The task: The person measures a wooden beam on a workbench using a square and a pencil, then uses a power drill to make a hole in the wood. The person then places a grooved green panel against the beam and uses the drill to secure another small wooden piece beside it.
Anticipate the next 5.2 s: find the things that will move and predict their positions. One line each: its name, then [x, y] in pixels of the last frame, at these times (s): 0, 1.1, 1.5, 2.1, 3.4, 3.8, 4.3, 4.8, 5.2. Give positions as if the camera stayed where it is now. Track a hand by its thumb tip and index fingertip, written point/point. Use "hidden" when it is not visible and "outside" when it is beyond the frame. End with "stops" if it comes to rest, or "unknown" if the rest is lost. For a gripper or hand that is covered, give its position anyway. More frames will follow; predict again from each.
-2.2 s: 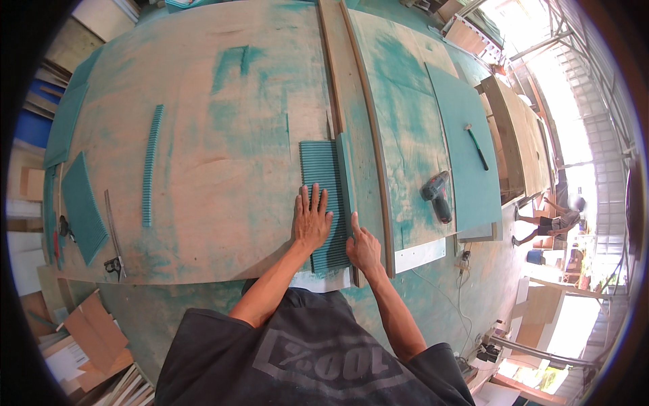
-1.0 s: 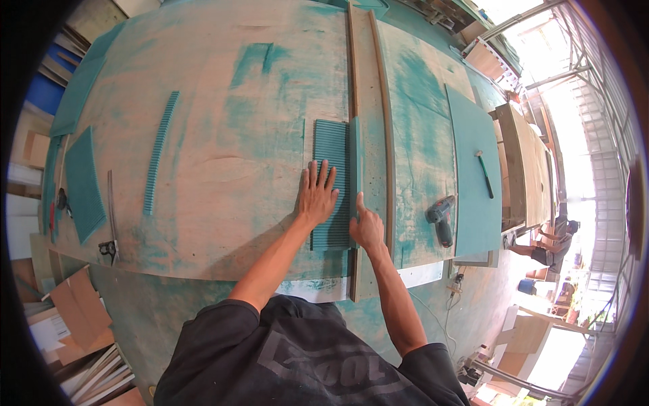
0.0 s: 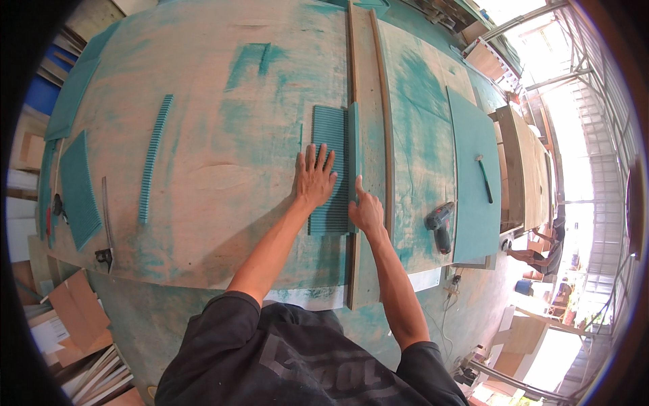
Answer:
grooved green panel: [330, 170] [331, 149] [330, 143] [331, 135] [331, 132] [331, 128] [330, 121] [330, 117] [329, 111]
smooth green push stick: [354, 164] [354, 146] [354, 140] [354, 132] [355, 129] [355, 126] [355, 119] [354, 114] [354, 109]
right hand: [355, 205]/[362, 176] [356, 182]/[361, 155] [357, 176]/[362, 150] [357, 165]/[361, 139] [356, 159]/[361, 137] [356, 152]/[361, 133] [357, 145]/[360, 126] [357, 138]/[360, 120] [357, 132]/[360, 115]

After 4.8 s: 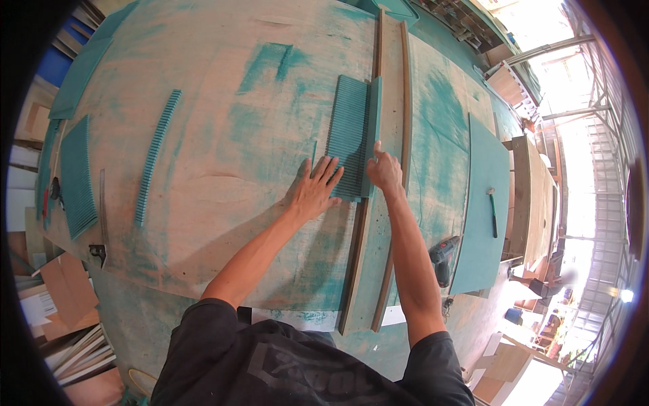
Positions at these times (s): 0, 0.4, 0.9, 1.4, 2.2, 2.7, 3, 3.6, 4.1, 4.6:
grooved green panel: [348, 136] [348, 130] [349, 125] [339, 91] [324, 77] stops
smooth green push stick: [373, 135] [373, 130] [374, 126] [373, 126] [373, 114] [410, 108] [428, 197] [412, 216] [414, 215] [414, 211]
narrow grooved green strip: hidden hidden hidden [364, 127] [363, 116] [363, 98] [364, 93] [359, 95] [281, 159] [175, 190]
right hand: [373, 162]/[378, 142] [373, 155]/[379, 136] [374, 150]/[379, 131] [374, 149]/[378, 131] [372, 137]/[377, 119] [419, 138]/[429, 126] [429, 239]/[433, 231] [412, 251]/[412, 246] [411, 249]/[411, 245] [399, 260]/[403, 254]

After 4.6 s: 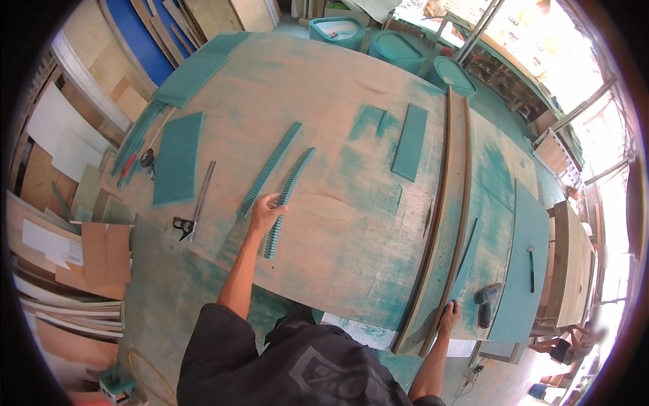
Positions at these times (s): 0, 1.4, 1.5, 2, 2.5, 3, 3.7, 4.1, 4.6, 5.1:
grooved green panel: [410, 142] [382, 177] [381, 184] [357, 242] [374, 258] [382, 257] [385, 252] [396, 281] [398, 300] [400, 296]
narrow grooved green strip: [284, 199] [281, 185] stops
left hand: [286, 207]/[280, 196] [360, 211]/[338, 184] [358, 219]/[336, 193] [331, 271]/[316, 253] [349, 248]/[360, 250] [353, 251]/[362, 254] [355, 248]/[363, 253] [377, 267]/[378, 268] [393, 284]/[384, 283] [399, 287]/[391, 262]
right hand: [451, 302]/[454, 298] [425, 288]/[428, 281] [411, 281]/[413, 273] [345, 252]/[354, 235] [357, 291]/[382, 259] [364, 292]/[387, 264] [369, 290]/[373, 278] [391, 309]/[400, 293] [390, 343]/[387, 340] [382, 348]/[378, 348]

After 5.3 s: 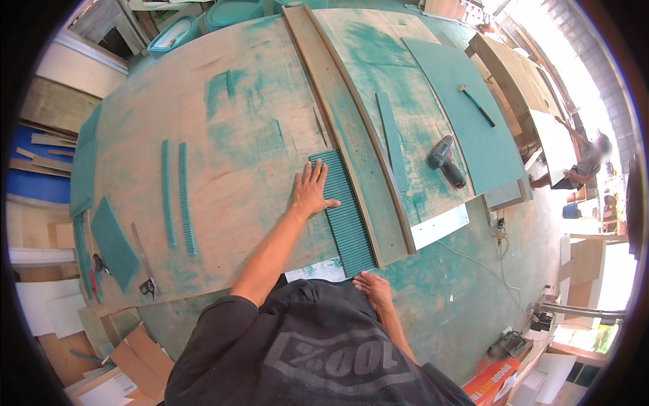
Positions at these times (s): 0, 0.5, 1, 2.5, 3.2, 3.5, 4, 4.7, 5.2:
grooved green panel: [342, 213] [342, 211] [343, 211] [341, 204] [339, 196] [338, 193] [338, 188] hidden hidden
smooth green push stick: [391, 141] [391, 141] [397, 130] [349, 180] [349, 172] [347, 172] [347, 167] [346, 163] [344, 160]
left hand: [340, 205]/[323, 165] [340, 204]/[322, 164] [342, 204]/[324, 177] [343, 199]/[325, 180] unknown
right hand: [365, 272]/[362, 275] [381, 240]/[382, 249] [400, 160]/[412, 157] [359, 206]/[360, 184] [359, 196]/[359, 176] [358, 193]/[358, 173] [356, 187]/[356, 167] [354, 180]/[354, 160] [353, 176]/[352, 155]

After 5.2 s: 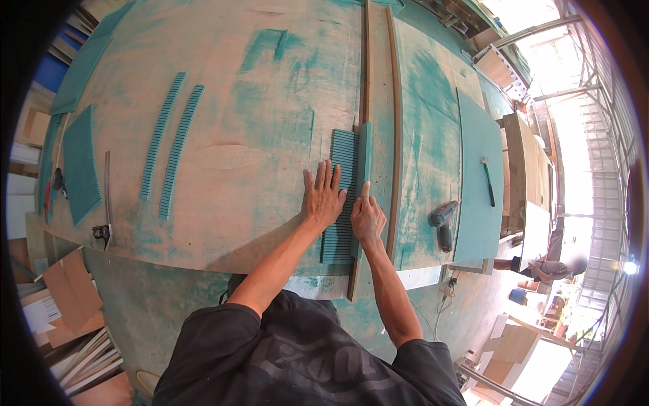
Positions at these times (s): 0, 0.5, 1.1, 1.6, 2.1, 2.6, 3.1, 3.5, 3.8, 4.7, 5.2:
smooth green push stick: [363, 186] [364, 181] [364, 174] [365, 170] [364, 168] [365, 165] [364, 161] [366, 156] stops
right hand: [360, 201]/[370, 182] [361, 195]/[370, 176] [361, 189]/[370, 170] [362, 184]/[371, 166] [361, 179]/[371, 161] [362, 174]/[370, 158] [363, 168]/[371, 153] [363, 164]/[371, 148] stops

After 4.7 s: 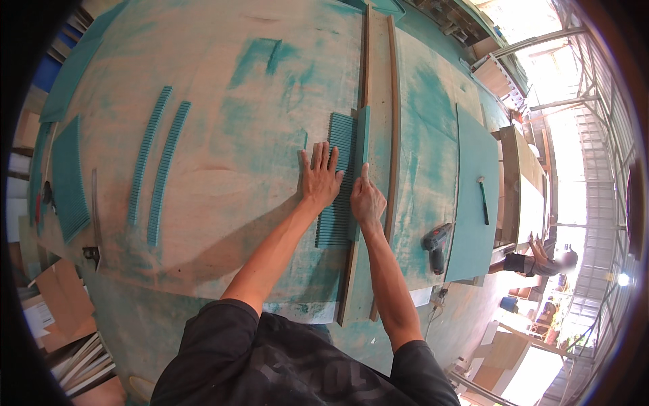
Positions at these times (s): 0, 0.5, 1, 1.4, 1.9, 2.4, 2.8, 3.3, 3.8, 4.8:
grooved green panel: [337, 180] hidden hidden hidden [337, 180] [340, 176] [340, 172] [341, 167] hidden hidden
smooth green push stick: [360, 173] [361, 174] [360, 187] [363, 193] [358, 197] [358, 196] [359, 191] [359, 186] [360, 179] [361, 167]
right hand: [359, 180]/[367, 164] [360, 184]/[367, 167] [358, 197]/[366, 180] [360, 206]/[368, 189] [354, 210]/[362, 191] [355, 208]/[363, 190] [356, 203]/[363, 184] [357, 195]/[364, 178] [358, 189]/[365, 172] [359, 176]/[366, 158]

